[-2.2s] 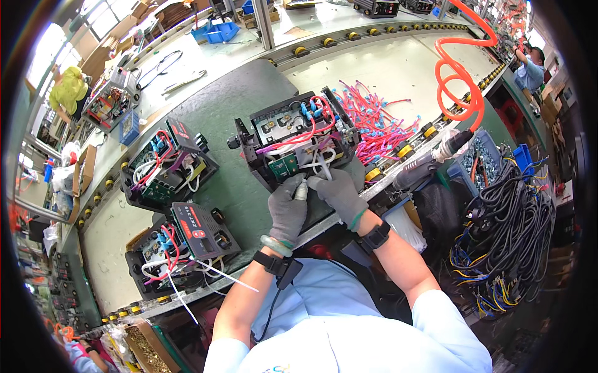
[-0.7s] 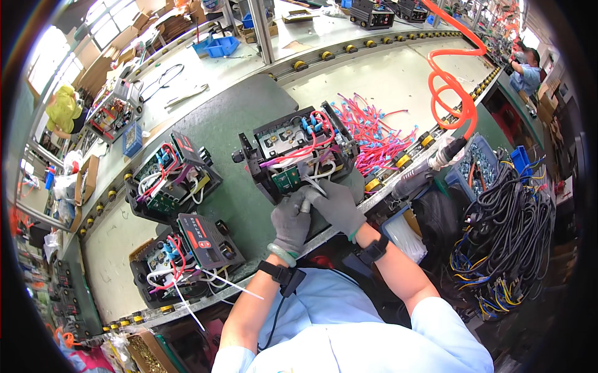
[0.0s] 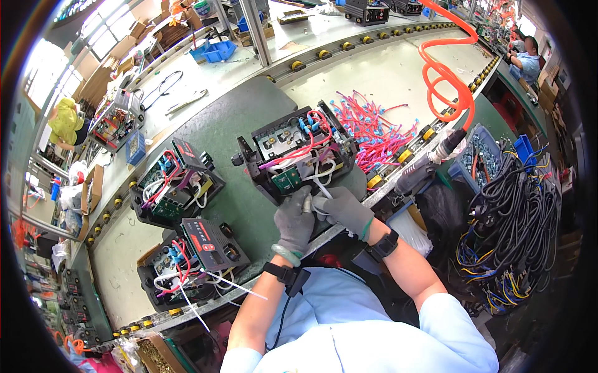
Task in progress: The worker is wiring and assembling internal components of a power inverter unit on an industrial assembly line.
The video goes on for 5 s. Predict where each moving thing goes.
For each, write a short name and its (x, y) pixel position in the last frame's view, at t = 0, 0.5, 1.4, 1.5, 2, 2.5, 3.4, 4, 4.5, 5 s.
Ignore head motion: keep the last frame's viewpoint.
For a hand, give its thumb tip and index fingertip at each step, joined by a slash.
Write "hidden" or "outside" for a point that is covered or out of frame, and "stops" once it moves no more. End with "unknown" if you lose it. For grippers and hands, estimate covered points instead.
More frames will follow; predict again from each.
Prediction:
bunch of white cable ties: (323, 190) (319, 184) (360, 170) (356, 165) (350, 151) (347, 158) (356, 155) (353, 151) (391, 205) (357, 222)
white cable tie: hidden hidden hidden hidden hidden hidden (335, 161) (336, 164) (356, 179) (367, 162)
left hand: (308, 196)/(308, 186) (311, 204)/(309, 182) (317, 152)/(320, 139) (319, 153)/(321, 144) (327, 149)/(321, 144) (328, 144)/(326, 141) (330, 159)/(331, 155) (334, 162)/(336, 154) (335, 162)/(339, 153) (340, 227)/(342, 224)
right hand: (313, 198)/(314, 210) (317, 187)/(323, 191) (347, 180)/(341, 180) (341, 173)/(337, 177) (326, 151)/(321, 148) (327, 165)/(320, 167) (340, 163)/(335, 175) (345, 159)/(339, 171) (373, 208)/(370, 212) (344, 232)/(341, 244)

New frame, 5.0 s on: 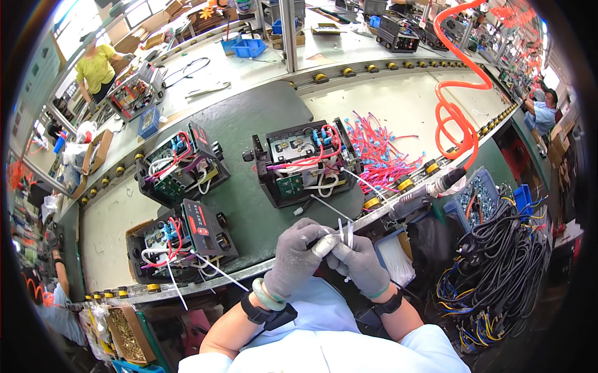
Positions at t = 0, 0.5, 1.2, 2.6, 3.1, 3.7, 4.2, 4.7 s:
bunch of white cable ties: (348, 237) (360, 207) (343, 184) (341, 160) (352, 148) (329, 153) (371, 159) (206, 149)
left hand: (331, 239)/(333, 236) (311, 170)/(307, 159) (315, 164)/(312, 152) (319, 156)/(318, 148) (326, 161)/(321, 153) (324, 161)/(323, 154) (329, 156)/(329, 155) (153, 241)/(148, 222)
right hand: (334, 244)/(328, 255) (346, 211)/(334, 209) (335, 181)/(328, 175) (339, 173)/(326, 163) (330, 158)/(328, 134) (333, 160)/(329, 144) (345, 164)/(344, 163) (204, 165)/(195, 173)

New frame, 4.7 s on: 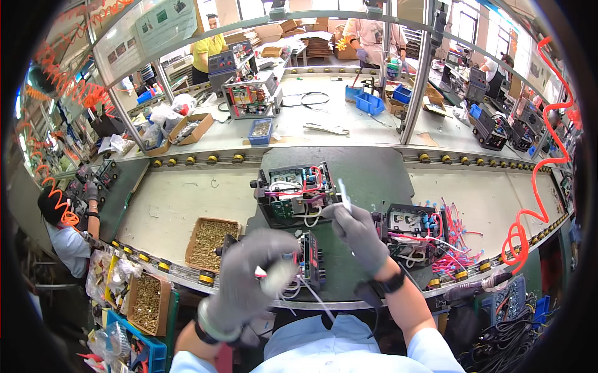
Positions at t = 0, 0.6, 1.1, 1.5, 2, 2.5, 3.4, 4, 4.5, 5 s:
bunch of white cable ties: (345, 198) (321, 202) (331, 207) (322, 211) (322, 201) (315, 202) (307, 193) (308, 190) (311, 189) (329, 194)
white cable tie: hidden hidden (310, 200) (308, 205) (298, 193) (302, 199) (299, 196) (299, 195) (305, 194) (310, 195)
left hand: (290, 262)/(296, 245) (316, 191)/(319, 191) (302, 188)/(300, 194) (294, 198)/(290, 193) (290, 193)/(287, 180) (297, 190)/(299, 186) (294, 195)/(297, 191) (295, 195)/(297, 192) (301, 196)/(302, 193) (300, 193)/(303, 191)
right hand: (339, 210)/(325, 213) (314, 209)/(303, 220) (316, 208)/(311, 212) (311, 216)/(307, 204) (306, 207)/(306, 206) (311, 206)/(304, 202) (299, 196)/(299, 202) (300, 194)/(297, 201) (304, 190)/(304, 204) (309, 197)/(311, 206)

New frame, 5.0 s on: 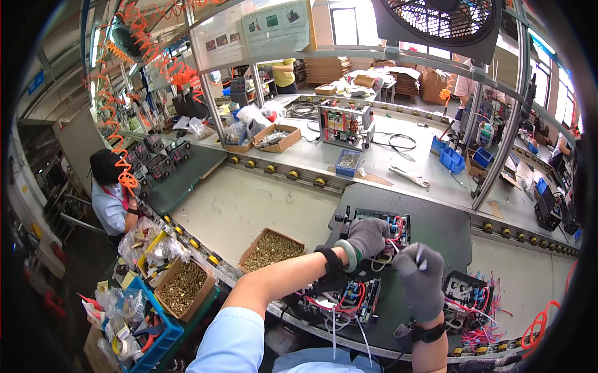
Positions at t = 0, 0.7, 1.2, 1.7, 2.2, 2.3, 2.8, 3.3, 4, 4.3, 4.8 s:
bunch of white cable ties: (420, 255) (401, 241) (406, 271) (405, 266) (383, 268) (381, 269) (388, 270) (380, 257) (371, 260) (371, 257) (376, 264)
open black inverter unit: (376, 235) (376, 235) (376, 235) (377, 232) (376, 221) stops
left hand: (382, 239)/(385, 238) (385, 244)/(387, 241) (349, 204)/(336, 192) (355, 208)/(345, 207) (303, 236)/(308, 232) (318, 254)/(324, 251) (353, 258)/(349, 254) (365, 262)/(361, 254) (363, 248)/(363, 259) (363, 249)/(363, 263) (360, 259)/(360, 265)
right hand: (402, 252)/(401, 260) (388, 244)/(386, 249) (401, 277)/(398, 275) (402, 265)/(394, 269) (388, 273)/(386, 267) (387, 273)/(384, 268) (383, 273)/(381, 268) (377, 262)/(379, 262) (370, 260)/(370, 256) (378, 262)/(376, 259) (369, 266)/(367, 262)

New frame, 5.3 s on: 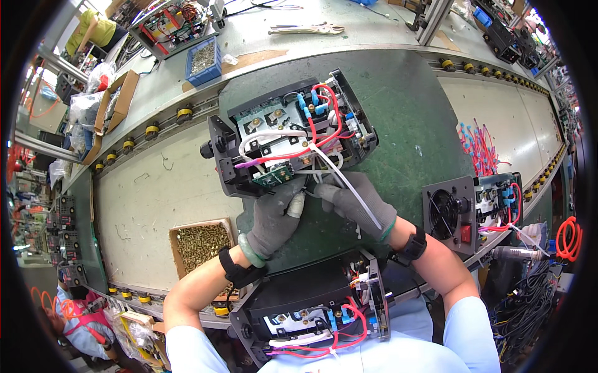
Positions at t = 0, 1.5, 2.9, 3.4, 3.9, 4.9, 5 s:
bunch of white cable ties: (335, 180) (323, 181) (337, 200) (315, 183) (351, 193) (364, 163) (363, 161)
left hand: (299, 196)/(303, 180) (304, 193)/(304, 183) (306, 192)/(307, 181) (303, 202)/(314, 181) (278, 226)/(286, 200) (327, 146)/(316, 140) (328, 144)/(317, 139)
right hand: (319, 189)/(319, 197) (312, 196)/(314, 206) (329, 214)/(333, 221) (316, 190)/(320, 193) (358, 204)/(354, 199) (354, 181)/(351, 183) (352, 178)/(348, 178)

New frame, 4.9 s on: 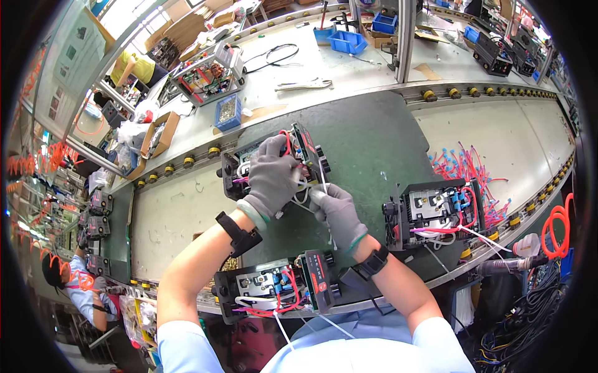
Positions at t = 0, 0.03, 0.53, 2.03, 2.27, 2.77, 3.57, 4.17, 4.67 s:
bunch of white cable ties: (323, 181) (324, 180) (308, 190) (321, 173) (317, 169) (308, 175) (333, 195) (387, 269) (442, 266)
left hand: (299, 170)/(293, 167) (300, 169)/(294, 166) (293, 170)/(293, 163) (300, 169)/(299, 169) (299, 168)/(298, 167) (300, 172)/(301, 169) (302, 173)/(307, 170) (163, 203)/(165, 194) (263, 301)/(256, 287)
right hand: (316, 194)/(314, 195) (316, 192)/(313, 192) (301, 193)/(298, 205) (310, 176)/(308, 159) (306, 170)/(306, 152) (312, 177)/(309, 159) (314, 199)/(314, 202) (387, 276)/(379, 268) (437, 288)/(434, 278)

